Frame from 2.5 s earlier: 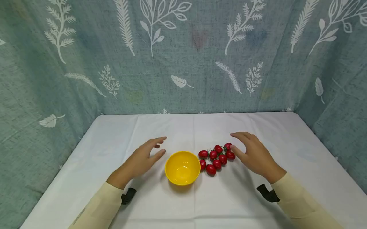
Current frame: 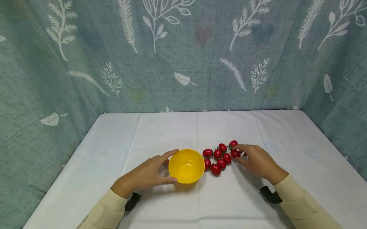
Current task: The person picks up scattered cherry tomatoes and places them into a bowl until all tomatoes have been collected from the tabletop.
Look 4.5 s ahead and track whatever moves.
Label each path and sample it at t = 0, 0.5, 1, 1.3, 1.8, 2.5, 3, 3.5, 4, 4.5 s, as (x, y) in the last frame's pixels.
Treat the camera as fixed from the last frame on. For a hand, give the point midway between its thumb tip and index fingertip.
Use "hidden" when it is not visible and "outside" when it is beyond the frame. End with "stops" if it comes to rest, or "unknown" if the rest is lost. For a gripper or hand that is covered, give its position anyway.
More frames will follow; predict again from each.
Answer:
red cherry tomato: (235, 154) (234, 152) (230, 153) (225, 152) (206, 158) (191, 159) (189, 161) (191, 163) stops
right hand: (227, 155) (227, 154) (222, 154) (217, 154) (198, 160) (183, 161) (181, 162) (181, 162) (194, 157) (204, 151)

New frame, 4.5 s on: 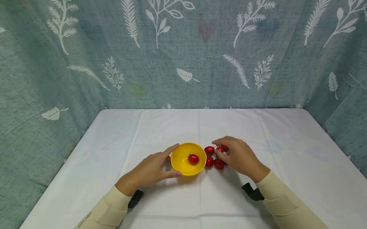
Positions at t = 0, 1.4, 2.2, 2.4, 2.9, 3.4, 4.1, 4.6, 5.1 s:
red cherry tomato: (209, 162) (209, 161) (210, 164) (210, 163) (212, 159) (212, 154) (194, 157) (187, 160) (182, 162)
right hand: (206, 149) (201, 161) (202, 166) (202, 165) (204, 162) (204, 156) (187, 160) (180, 162) (176, 163)

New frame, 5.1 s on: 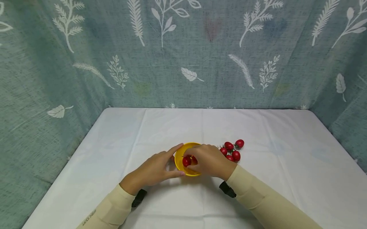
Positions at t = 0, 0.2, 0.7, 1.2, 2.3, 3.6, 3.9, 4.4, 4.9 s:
red cherry tomato: (224, 165) (224, 165) (224, 165) (224, 165) (224, 165) (224, 166) (223, 164) (221, 160) (218, 154)
right hand: (180, 163) (179, 163) (178, 165) (183, 159) (214, 159) (215, 168) (214, 167) (211, 162) (209, 156)

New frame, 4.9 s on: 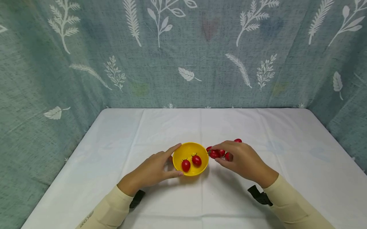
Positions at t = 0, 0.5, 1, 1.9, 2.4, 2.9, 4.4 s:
red cherry tomato: (215, 154) (202, 156) (198, 160) (195, 163) (193, 164) (196, 165) (196, 165)
right hand: (206, 156) (194, 158) (190, 162) (188, 163) (186, 164) (188, 161) (204, 152)

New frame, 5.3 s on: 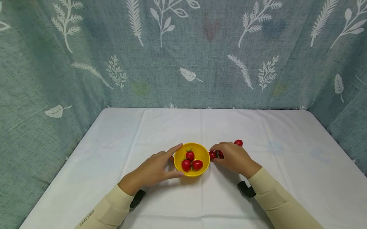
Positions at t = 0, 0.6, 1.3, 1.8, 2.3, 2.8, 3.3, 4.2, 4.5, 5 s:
red cherry tomato: (212, 155) (211, 154) (213, 149) (211, 147) (205, 150) (198, 156) (193, 158) (199, 157) stops
right hand: (205, 157) (205, 156) (206, 151) (205, 149) (199, 152) (191, 157) (188, 159) (190, 157) (198, 153) (208, 149)

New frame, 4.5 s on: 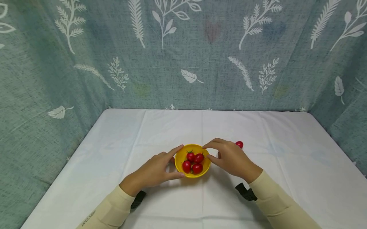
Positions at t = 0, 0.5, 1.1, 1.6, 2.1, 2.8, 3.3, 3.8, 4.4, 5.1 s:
red cherry tomato: (222, 153) (222, 153) (221, 154) (222, 155) (222, 154) (217, 149) (208, 153) (198, 158) (193, 162) (192, 163)
right hand: (199, 154) (208, 150) (213, 155) (213, 156) (213, 156) (208, 152) (199, 155) (191, 159) (184, 164) (184, 164)

